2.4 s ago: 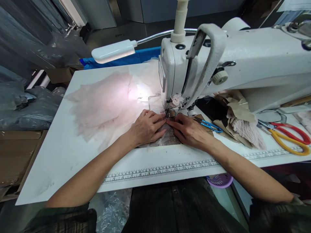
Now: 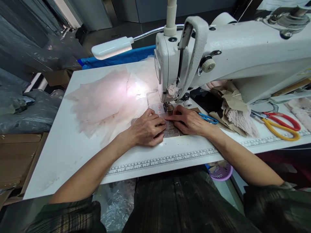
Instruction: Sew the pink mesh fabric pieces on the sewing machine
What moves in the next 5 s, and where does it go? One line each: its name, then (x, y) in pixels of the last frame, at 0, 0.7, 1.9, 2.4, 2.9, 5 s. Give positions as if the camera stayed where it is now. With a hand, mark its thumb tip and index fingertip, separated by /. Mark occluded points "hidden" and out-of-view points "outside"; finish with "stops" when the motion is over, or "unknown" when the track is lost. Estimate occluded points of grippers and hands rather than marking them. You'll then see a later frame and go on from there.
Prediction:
sheer pink mesh piece: (155, 120) (155, 115) (153, 110) (152, 106) (152, 102) (151, 83)
left hand: (163, 133)/(165, 130) (164, 132)/(166, 129) (163, 128)/(164, 118) (163, 127)/(163, 113) (164, 126)/(163, 110) (114, 93)/(117, 89)
right hand: (174, 122)/(165, 119) (174, 123)/(165, 121) (172, 120)/(165, 116) (172, 118)/(167, 114) (175, 108)/(178, 114) unknown

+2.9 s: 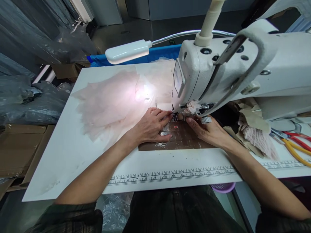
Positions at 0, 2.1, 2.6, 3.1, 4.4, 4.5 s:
sheer pink mesh piece: (161, 109) (165, 90) stops
sheer pink mesh piece: hidden (116, 114) (119, 133) (156, 158) (163, 147) (164, 147)
left hand: (172, 136)/(173, 118) (125, 99)/(128, 93) (137, 129)/(136, 130) (165, 147)/(166, 142) (140, 127)/(143, 122) (149, 126)/(154, 122)

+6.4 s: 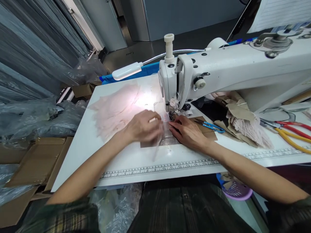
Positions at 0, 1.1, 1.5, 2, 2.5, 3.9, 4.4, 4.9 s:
sheer pink mesh piece: (159, 135) (164, 135) (164, 134) (164, 133) (164, 135) (167, 136) (164, 135) (164, 135)
left hand: (164, 132)/(162, 126) (167, 142)/(171, 139) (168, 142)/(170, 139) (168, 142)/(169, 138) (169, 142)/(171, 138) (171, 148)/(170, 137) (171, 145)/(168, 128) (169, 140)/(167, 128)
right hand: (172, 128)/(170, 127) (179, 148)/(168, 147) (179, 129)/(170, 125) (179, 131)/(170, 126) (178, 130)/(170, 125) (182, 135)/(171, 133) stops

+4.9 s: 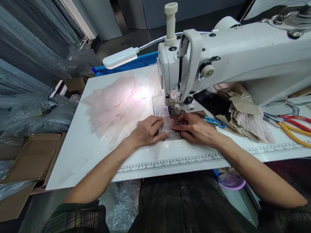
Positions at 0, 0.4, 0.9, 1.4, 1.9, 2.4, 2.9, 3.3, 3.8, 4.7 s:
sheer pink mesh piece: (163, 130) (164, 130) (164, 126) (162, 125) stops
left hand: (169, 136)/(166, 123) (171, 130)/(168, 119) (167, 124)/(167, 114) (167, 124)/(168, 114) (168, 125)/(168, 114) (167, 124)/(168, 113) (167, 124)/(168, 113) (168, 124)/(168, 113) (168, 124)/(167, 117) (166, 128)/(168, 124)
right hand: (181, 130)/(171, 129) (181, 131)/(171, 129) (179, 127)/(171, 124) stops

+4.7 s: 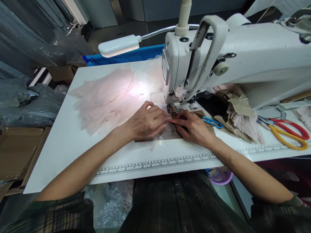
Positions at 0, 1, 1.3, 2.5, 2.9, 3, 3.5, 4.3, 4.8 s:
left hand: (166, 127)/(167, 123) (163, 139)/(164, 139) (161, 139)/(166, 140) (165, 139)/(168, 127) (166, 127)/(169, 127) (166, 124)/(169, 123) (167, 127)/(169, 127) (168, 132)/(170, 129) (167, 132)/(170, 129)
right hand: (177, 126)/(169, 122) (177, 126)/(169, 121) (176, 127)/(169, 121) (174, 125)/(168, 117) (183, 115)/(178, 115) (182, 118)/(175, 117) (178, 131)/(168, 129) (178, 124)/(170, 118) (180, 124)/(170, 119)

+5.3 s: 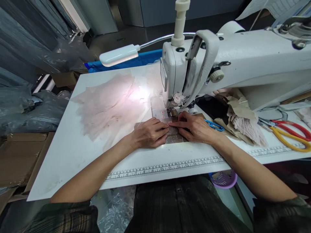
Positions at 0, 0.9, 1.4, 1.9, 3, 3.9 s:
sheer pink mesh piece: (159, 120) (158, 114) (158, 113) (158, 114) (156, 107) (154, 101)
left hand: (167, 135)/(170, 132) (166, 126)/(169, 125) (166, 126)/(169, 126) (166, 128)/(168, 126) (165, 130)/(167, 119) (165, 129)/(166, 112)
right hand: (178, 129)/(170, 124) (185, 117)/(180, 119) (183, 120)/(175, 117) (179, 128)/(170, 124) (180, 122)/(172, 116) (189, 111)/(186, 107)

